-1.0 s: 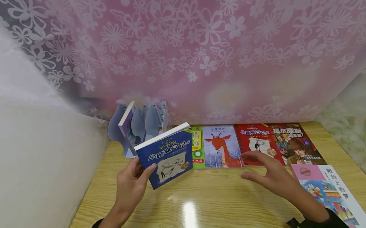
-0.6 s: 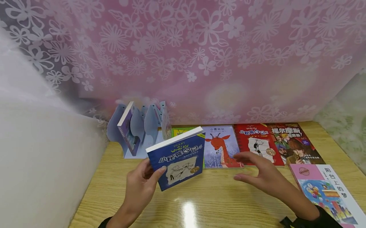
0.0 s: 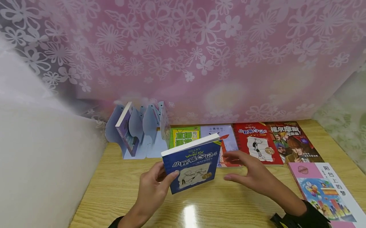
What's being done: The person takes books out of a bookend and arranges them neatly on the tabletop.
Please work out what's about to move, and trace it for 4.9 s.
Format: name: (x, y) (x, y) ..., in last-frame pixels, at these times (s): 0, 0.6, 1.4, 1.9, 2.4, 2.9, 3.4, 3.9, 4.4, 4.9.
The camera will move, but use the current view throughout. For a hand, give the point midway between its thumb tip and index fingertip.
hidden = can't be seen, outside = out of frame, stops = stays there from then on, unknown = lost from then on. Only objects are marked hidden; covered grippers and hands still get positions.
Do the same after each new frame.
blue Diary of a Wimpy Kid book: (193, 164) (202, 168) (206, 169) (214, 171) (232, 175) (245, 181) (256, 184) (264, 188) (269, 194) (274, 197)
left hand: (180, 166) (189, 168) (193, 167) (192, 165) (177, 157) (160, 149) (144, 142) (129, 138) (126, 137) (124, 136)
right hand: (226, 165) (222, 163) (225, 166) (236, 170) (250, 170) (262, 175) (275, 177) (282, 178) (286, 185) (291, 194)

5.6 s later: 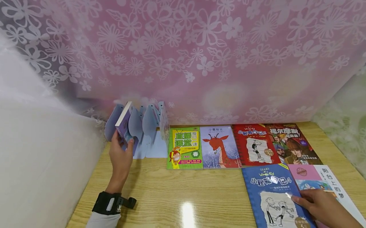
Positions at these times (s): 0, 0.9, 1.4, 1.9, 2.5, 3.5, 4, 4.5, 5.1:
purple and white paperback book: (127, 129) (127, 129) (127, 129) (127, 129) (125, 132) (120, 140) (115, 144) (114, 151) (129, 154)
left hand: (128, 134) (130, 134) (130, 135) (130, 136) (128, 140) (121, 148) (113, 153) (110, 160) (123, 162)

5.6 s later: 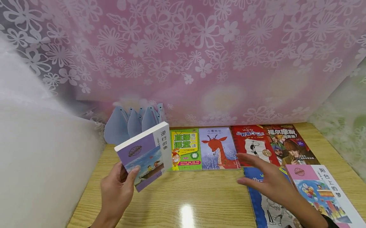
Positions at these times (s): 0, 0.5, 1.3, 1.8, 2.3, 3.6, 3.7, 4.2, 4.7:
purple and white paperback book: (146, 157) (160, 159) (187, 166) (196, 167) (199, 170) (226, 186) (228, 189) (232, 200) hidden
left hand: (138, 163) (151, 164) (176, 166) (183, 167) (184, 164) (171, 159) (170, 159) (166, 160) unknown
right hand: (238, 165) (228, 165) (211, 165) (210, 165) (216, 166) (240, 180) (241, 182) (245, 197) unknown

